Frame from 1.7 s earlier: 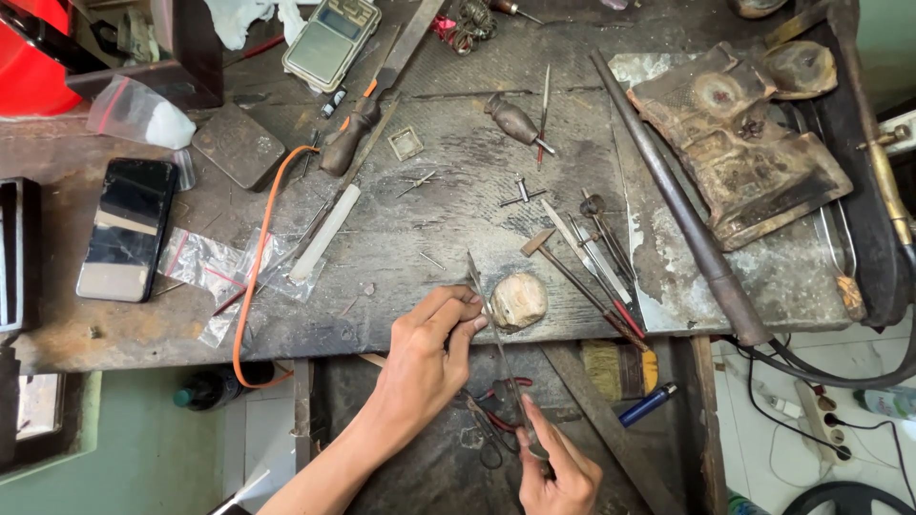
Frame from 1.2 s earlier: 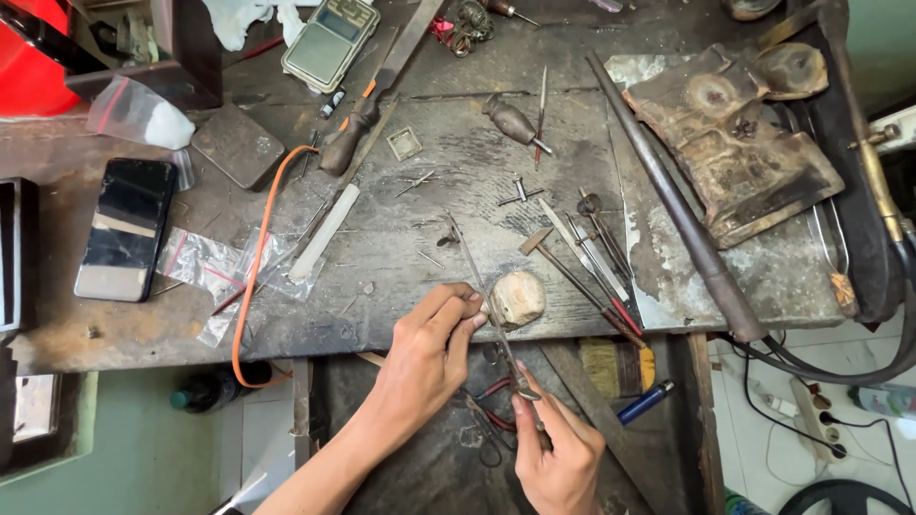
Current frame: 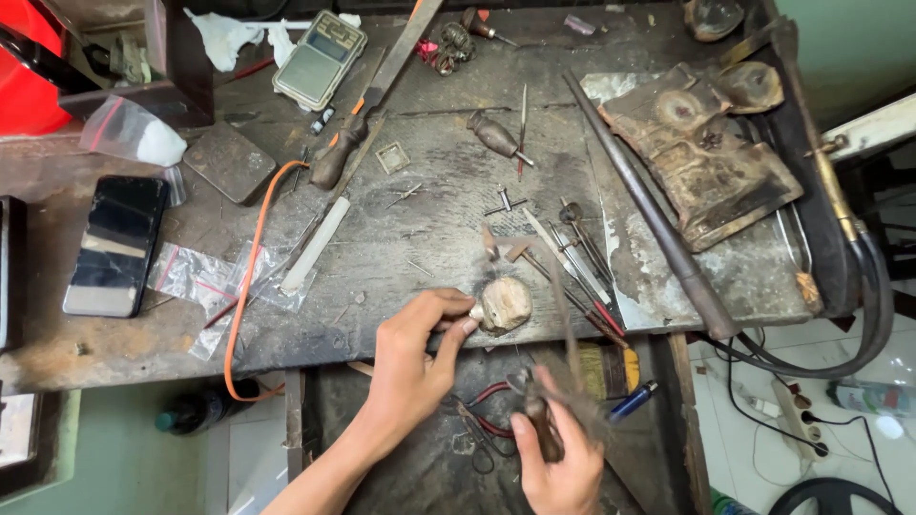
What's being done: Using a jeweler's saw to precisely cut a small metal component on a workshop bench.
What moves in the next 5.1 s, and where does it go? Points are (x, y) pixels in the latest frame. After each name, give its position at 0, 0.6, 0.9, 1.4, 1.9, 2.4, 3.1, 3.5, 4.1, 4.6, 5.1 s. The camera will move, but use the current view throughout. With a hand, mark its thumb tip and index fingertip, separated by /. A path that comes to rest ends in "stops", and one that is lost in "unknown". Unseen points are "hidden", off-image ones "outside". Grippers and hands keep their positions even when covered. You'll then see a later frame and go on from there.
jeweler's saw with wooden handle: (558, 351) (601, 212) (603, 214) (619, 221) (618, 223) (616, 223) (611, 222) (614, 222) (634, 228) (640, 282) (640, 322)
small silver ring: (477, 312) (485, 332) (486, 335) (492, 340) (491, 340) (491, 338) (491, 337) (492, 340) (487, 333) (448, 317) (448, 315)
left hand: (471, 320)/(472, 312) (474, 348)/(473, 323) (475, 349)/(471, 312) (482, 357)/(474, 309) (483, 356)/(471, 303) (483, 354)/(469, 301) (486, 355)/(481, 329) (483, 352)/(488, 330) (480, 346)/(484, 308) (435, 329)/(455, 286) (314, 258)/(301, 224)
right hand: (517, 416)/(538, 376) (491, 347)/(515, 299) (493, 350)/(518, 300) (498, 350)/(528, 308) (498, 350)/(523, 311) (498, 348)/(523, 307) (501, 345)/(525, 306) (504, 343)/(531, 299) (519, 343)/(540, 305) (564, 377)/(571, 336) (581, 420)/(611, 361)

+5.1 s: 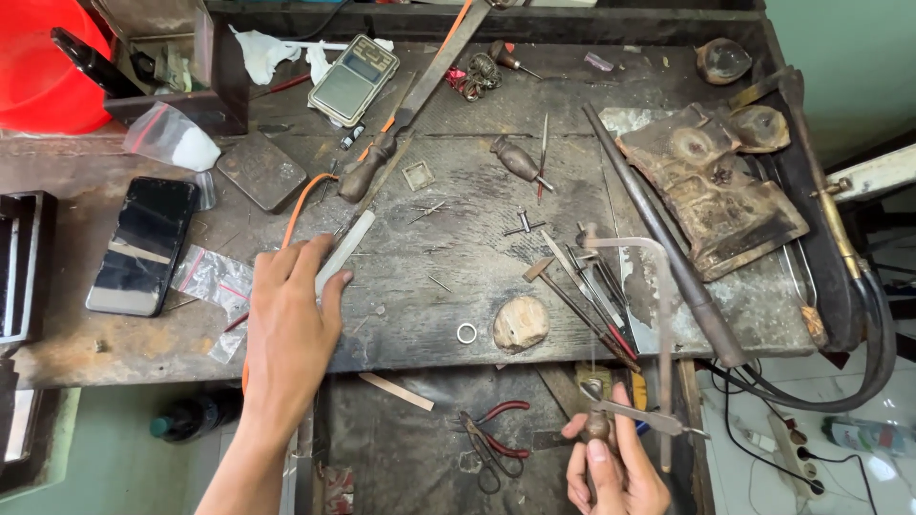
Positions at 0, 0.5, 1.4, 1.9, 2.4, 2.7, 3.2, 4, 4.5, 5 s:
jeweler's saw with wooden handle: (654, 351) (594, 349) (514, 383) (621, 349) (583, 354) (552, 355) (579, 343) (527, 349) (520, 349) (523, 374)
small silver ring: (467, 333) (467, 333) (467, 333) (467, 333) (502, 322) (498, 327) (519, 316) (493, 331) stops
white wax stick: (345, 249) (355, 251) (433, 356) (342, 268) stops
left hand: (341, 272)/(331, 238) (361, 269)/(343, 240) (419, 351)/(447, 347) (464, 350)/(460, 308) (501, 334)/(505, 313) (497, 338)/(500, 316) (517, 322)/(522, 307) (487, 335)/(490, 329) (486, 332)/(484, 341) (485, 332)/(484, 343)
right hand: (594, 445)/(624, 387) (558, 444)/(579, 394) (516, 462)/(516, 428) (577, 438)/(597, 401) (553, 456)/(576, 397) (537, 433)/(546, 404) (564, 422)/(560, 400) (512, 422)/(515, 400) (512, 421)/(515, 401) (517, 457)/(516, 431)

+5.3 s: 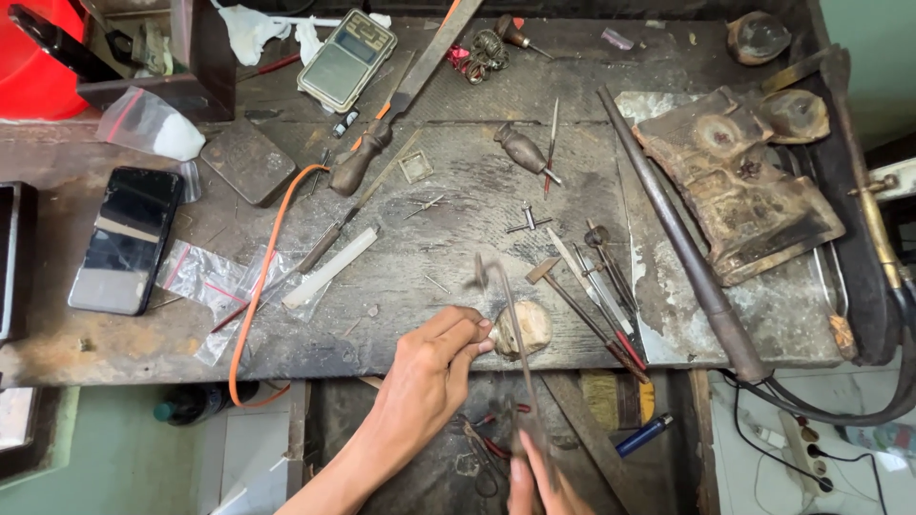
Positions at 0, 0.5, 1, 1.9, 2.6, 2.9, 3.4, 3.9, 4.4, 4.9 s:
jeweler's saw with wooden handle: (527, 375) (541, 387) (525, 348) (525, 352) (546, 374) (536, 359) (530, 368) (533, 378) (545, 364) (532, 354)
left hand: (482, 338)/(483, 354) (483, 336)/(477, 355) (483, 337)/(480, 350) (484, 334)/(478, 353) (484, 335)/(482, 345) (483, 336)/(481, 345) (482, 335)/(479, 351) (481, 337)/(475, 354) (484, 334)/(486, 332) (484, 337)/(488, 334)
right hand: (518, 465)/(522, 428) (536, 478)/(525, 450) (519, 428)/(520, 402) (525, 438)/(523, 412) (543, 467)/(537, 438) (536, 441)/(531, 417) (530, 453)/(528, 426) (537, 462)/(532, 437) (543, 452)/(535, 425) (531, 433)/(528, 411)

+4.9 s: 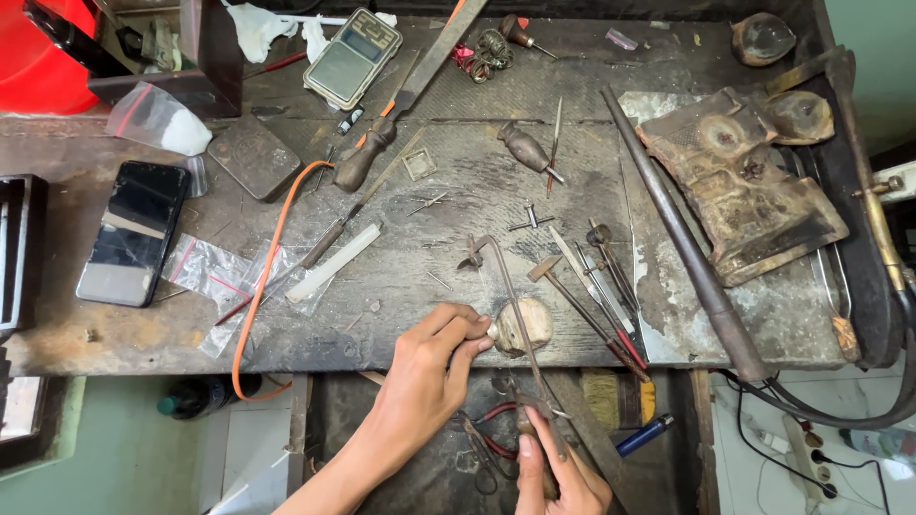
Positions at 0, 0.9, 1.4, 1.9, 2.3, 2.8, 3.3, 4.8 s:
left hand: (483, 338)/(487, 335) (483, 342)/(484, 348) (472, 340)/(479, 348) (471, 341)/(481, 348) (469, 338)/(475, 353) (471, 338)/(474, 353) (481, 336)/(484, 339) (478, 337)/(469, 360)
right hand: (529, 434)/(527, 412) (531, 433)/(527, 408) (533, 446)/(529, 416) (538, 464)/(537, 422) (530, 462)/(530, 415) (531, 447)/(527, 418) (542, 443)/(537, 416) (528, 435)/(522, 407)

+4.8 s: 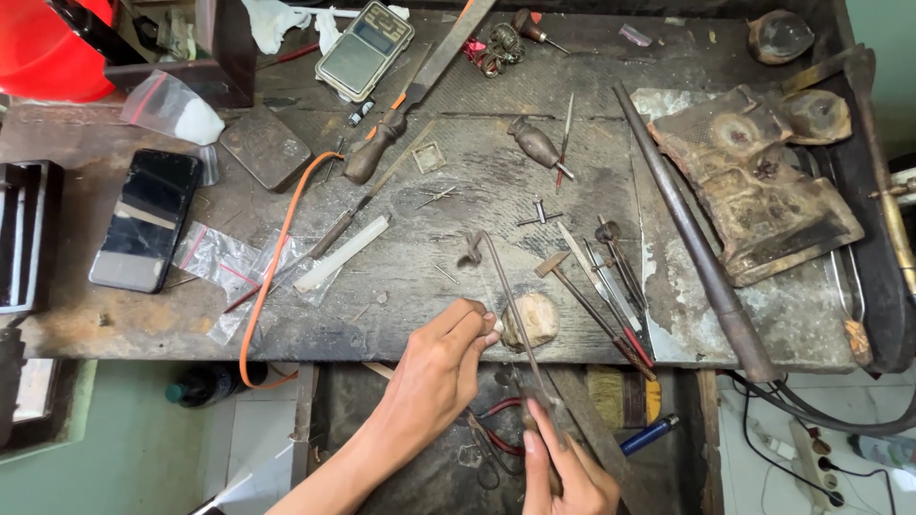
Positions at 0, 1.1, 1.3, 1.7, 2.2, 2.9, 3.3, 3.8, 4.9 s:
jeweler's saw with wooden handle: (527, 346) (529, 349) (534, 360) (533, 372) (538, 370) (545, 378) (552, 378) (542, 355) (538, 370)
left hand: (486, 332)/(476, 354) (489, 336)/(488, 338) (484, 335)/(487, 340) (485, 335)/(486, 344) (485, 335)/(485, 346) (483, 333)/(479, 350) (490, 332)/(489, 342) (493, 334)/(493, 331) (487, 334)/(484, 349)
right hand: (534, 431)/(528, 403) (539, 431)/(535, 406) (541, 448)/(537, 417) (542, 462)/(536, 425) (546, 455)/(541, 422) (551, 463)/(543, 432) (555, 466)/(548, 438) (547, 435)/(544, 412) (545, 457)/(541, 423)

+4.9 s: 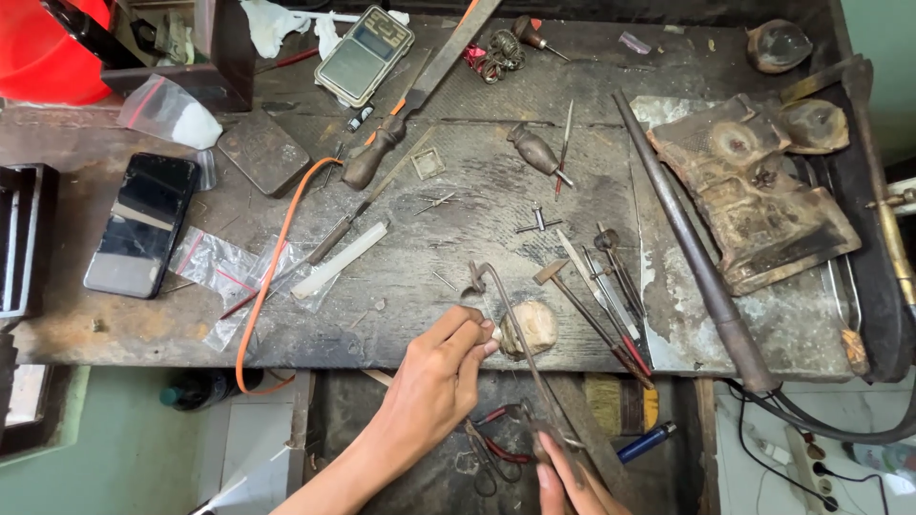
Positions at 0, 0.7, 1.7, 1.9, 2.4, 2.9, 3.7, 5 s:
right hand: (544, 465)/(539, 430) (535, 459)/(533, 429) (543, 448)/(540, 423) (541, 448)/(538, 423) (540, 442)/(535, 417) (546, 470)/(539, 438) (542, 449)/(544, 425) (534, 461)/(524, 436)

